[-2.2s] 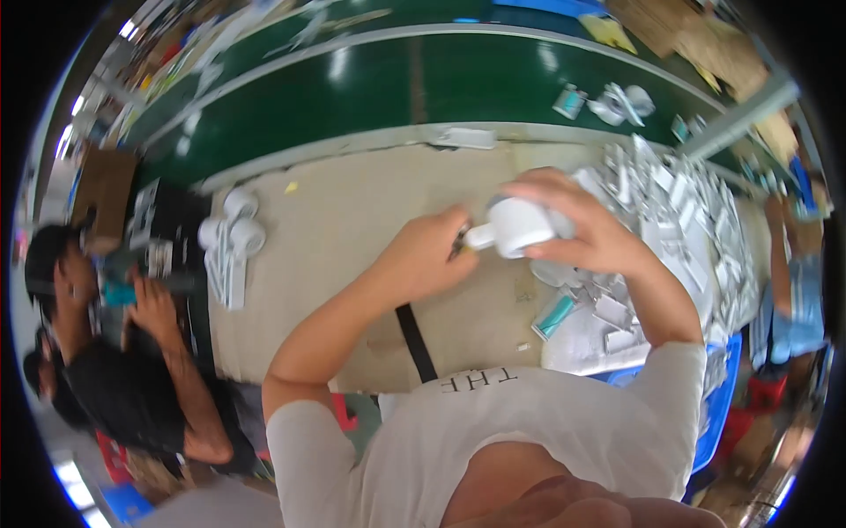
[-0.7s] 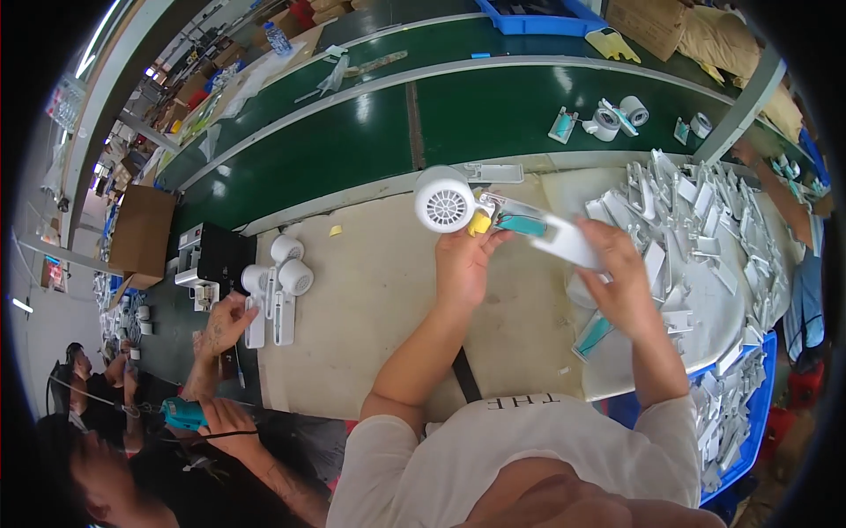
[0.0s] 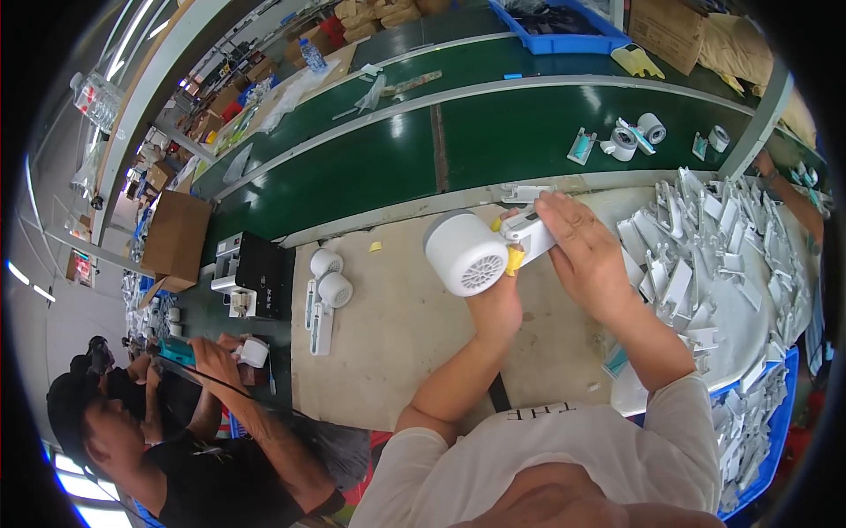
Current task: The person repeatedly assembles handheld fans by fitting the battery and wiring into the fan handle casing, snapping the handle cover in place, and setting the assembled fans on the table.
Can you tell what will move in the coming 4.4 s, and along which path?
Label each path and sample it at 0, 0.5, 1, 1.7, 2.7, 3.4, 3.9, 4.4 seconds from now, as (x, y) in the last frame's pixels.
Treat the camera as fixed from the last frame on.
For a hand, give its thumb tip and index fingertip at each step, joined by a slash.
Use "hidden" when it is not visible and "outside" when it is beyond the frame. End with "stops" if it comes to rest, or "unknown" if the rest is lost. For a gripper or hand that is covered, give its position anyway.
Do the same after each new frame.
white handheld fan: (500, 246) (451, 249) (439, 255) (356, 292) stops
white handheld fan: (601, 145) (601, 145) (601, 145) (579, 138) (527, 264) (550, 258) (554, 258) (560, 269)
white plastic handle cover: (535, 234) (502, 254) (488, 273) (355, 318) stops
left hand: (513, 248)/(488, 216) (460, 253)/(441, 221) (453, 251)/(444, 221) (453, 251)/(462, 242) (507, 253)/(524, 246) (541, 279)/(536, 272) (542, 281)/(540, 271) (555, 298)/(549, 280)
right hand: (558, 244)/(541, 207) (537, 254)/(545, 204) (512, 302)/(528, 284) (561, 158)/(552, 145) (572, 267)/(566, 216) (596, 263)/(576, 211) (602, 233)/(580, 233) (594, 280)/(565, 242)

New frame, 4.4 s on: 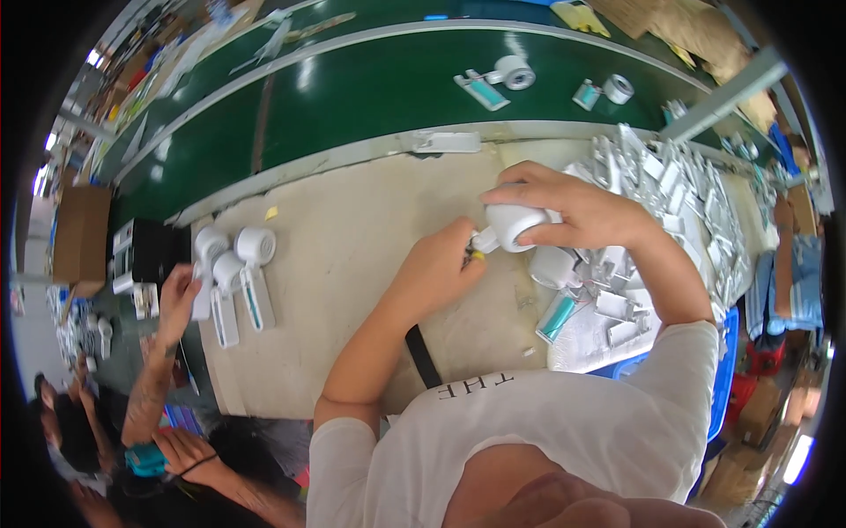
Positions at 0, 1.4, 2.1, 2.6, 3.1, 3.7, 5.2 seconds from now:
white handheld fan: (489, 238) (447, 203) (395, 194) (364, 204) (318, 255) (301, 227) (276, 277)
white handheld fan: (497, 82) (497, 82) (497, 82) (497, 82) (497, 82) (497, 82) (454, 261)
white plastic handle cover: hidden hidden (442, 201) (414, 204) (395, 243) (370, 234) (282, 312)
left hand: (479, 262)/(470, 240) (433, 206)/(457, 192) (394, 199)/(394, 172) (375, 203)/(361, 177) (327, 266)/(310, 215) (303, 234)/(288, 195) (407, 222)/(447, 215)
right hand: (527, 245)/(492, 201) (661, 246)/(648, 234) (463, 223)/(425, 177) (428, 225)/(397, 183) (419, 280)/(446, 249) (387, 262)/(412, 228) (540, 182)/(473, 188)

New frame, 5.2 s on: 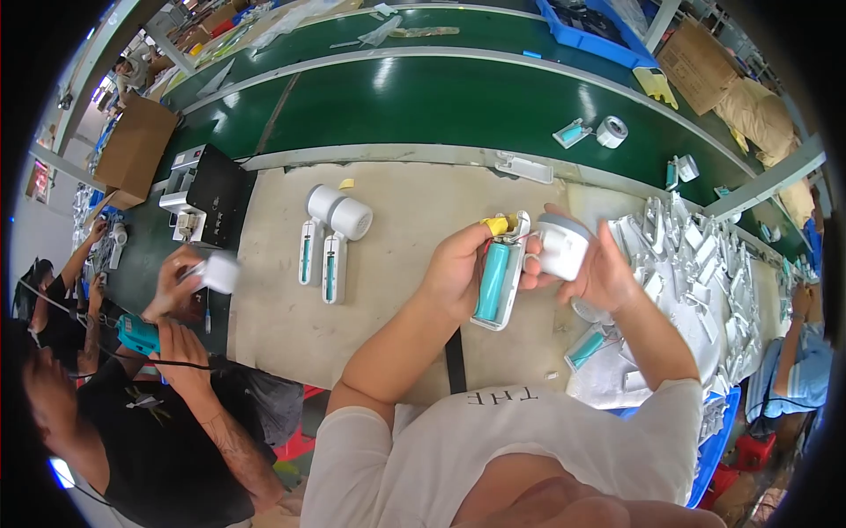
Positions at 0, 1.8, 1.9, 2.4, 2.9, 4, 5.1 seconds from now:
white handheld fan: (526, 261) (511, 229) (508, 230) (458, 192) (456, 190) (402, 217) (351, 243)
white handheld fan: (592, 132) (592, 132) (592, 132) (592, 132) (592, 132) (592, 132) (516, 168)
white plastic handle cover: hidden (635, 349) (637, 349) (526, 309) (535, 261) (474, 254) (338, 270)
left hand: (492, 219)/(527, 223) (508, 231)/(520, 219) (507, 229)/(519, 216) (458, 206)/(467, 174) (460, 202)/(465, 178) (426, 243)/(434, 183) (453, 185)/(463, 171)
right hand: (608, 217)/(546, 211) (632, 368)/(639, 333) (635, 366)/(642, 331) (526, 324)/(540, 302) (527, 278)/(527, 222) (517, 289)/(544, 256) (536, 155)/(522, 142)

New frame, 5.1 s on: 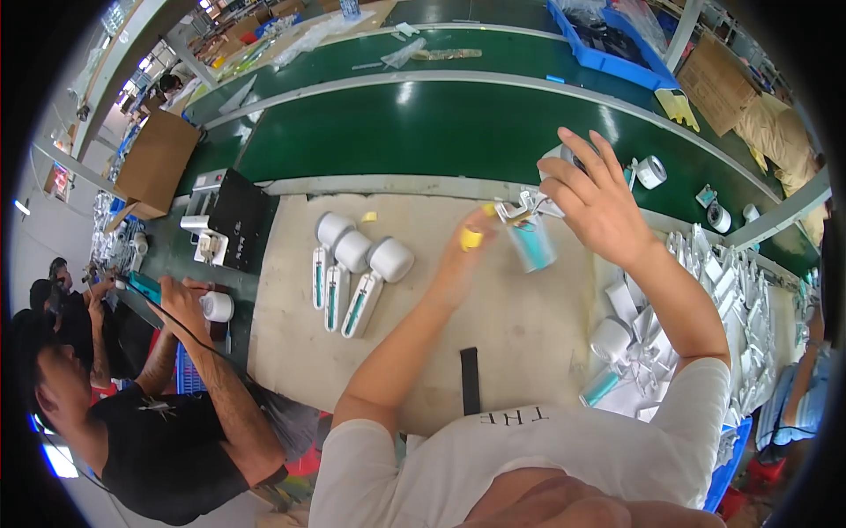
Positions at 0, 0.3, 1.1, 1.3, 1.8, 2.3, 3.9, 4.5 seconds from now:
white handheld fan: (545, 211) (549, 264) (575, 297) (571, 301) (566, 320) (549, 292) (511, 259) (351, 270)
white handheld fan: (642, 173) (642, 173) (642, 173) (642, 173) (642, 173) (642, 173) (642, 173) (562, 157)
white plastic handle cover: hidden hidden hidden hidden hidden hidden (560, 308) (339, 285)
left hand: (482, 227)/(492, 210) (515, 248)/(538, 237) (545, 312)/(551, 302) (543, 319)/(545, 304) (558, 339)/(554, 322) (550, 292)/(565, 293) (528, 300)/(535, 258) (349, 293)/(336, 275)
right hand: (565, 199)/(552, 186) (572, 269)/(564, 243) (630, 278)/(621, 269) (630, 282)/(616, 269) (610, 332)/(585, 291) (676, 354)/(661, 328) (552, 348)/(573, 323) (572, 172)/(575, 128)

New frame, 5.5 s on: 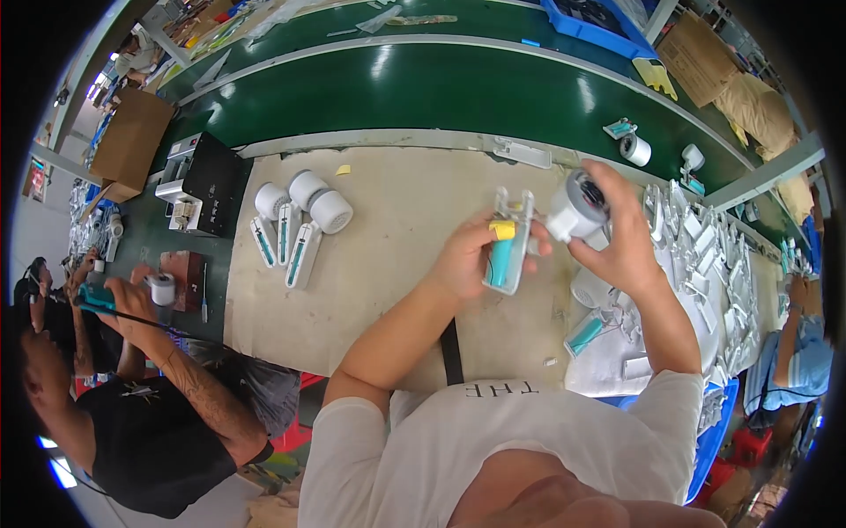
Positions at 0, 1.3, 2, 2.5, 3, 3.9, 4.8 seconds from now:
white handheld fan: (545, 227) (552, 263) (537, 241) (499, 203) (473, 184) (447, 200) (365, 216)
white handheld fan: (628, 140) (628, 140) (628, 140) (628, 140) (628, 140) (628, 140) (535, 111)
white plastic handle cover: hidden hidden (656, 343) (518, 278) (532, 240) (497, 213) (325, 268)
left hand: (504, 221)/(533, 218) (525, 284)/(525, 265) (524, 235)/(540, 240) (497, 209)/(509, 193) (472, 193)/(479, 173) (450, 199)/(446, 168) (381, 222)/(374, 198)
right hand: (577, 236)/(586, 172) (580, 273)/(553, 232) (659, 356)/(659, 327) (541, 321)/(526, 304) (532, 265)/(534, 213) (513, 236)/(515, 219) (553, 132)/(563, 104)

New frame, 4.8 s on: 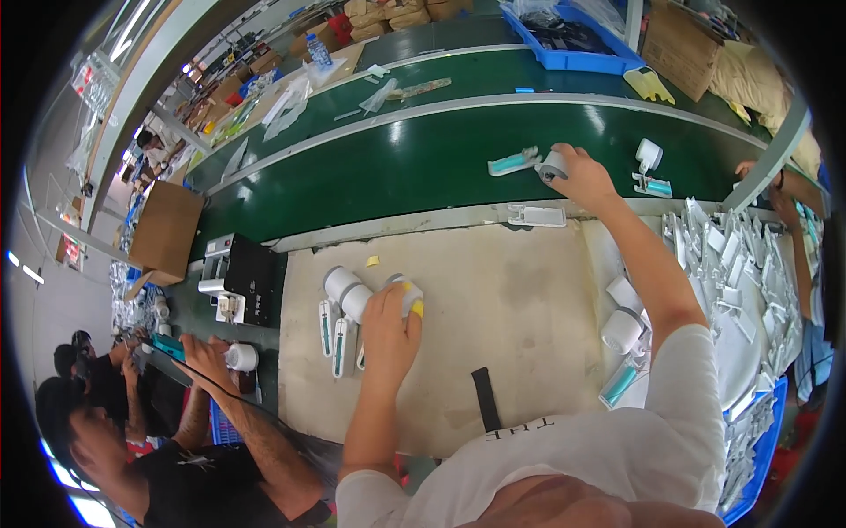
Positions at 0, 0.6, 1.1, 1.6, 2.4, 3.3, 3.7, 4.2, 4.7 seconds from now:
white handheld fan: (537, 164) (530, 274) (532, 310) (563, 310) (561, 333) (499, 255) (477, 251) (474, 266) (449, 276)
white plastic handle cover: (364, 354) (371, 338) stops
white plastic handle cover: hidden hidden hidden hidden hidden (555, 355) (537, 342) (508, 275) (507, 289)
left hand: (408, 307)/(398, 286) (486, 282)/(507, 260) (487, 286)/(525, 283) (532, 330)/(534, 308) (547, 352)/(545, 335) (498, 270)/(508, 246) (476, 263)/(481, 239) (475, 274)/(474, 247) (460, 290)/(460, 249)
right hand: (558, 182)/(561, 150) (590, 286)/(557, 267) (582, 317)/(558, 268) (618, 284)/(605, 281) (594, 342)/(570, 300) (576, 378)/(583, 357) (541, 361)/(523, 328) (513, 298)/(497, 254) (535, 304)/(542, 296)

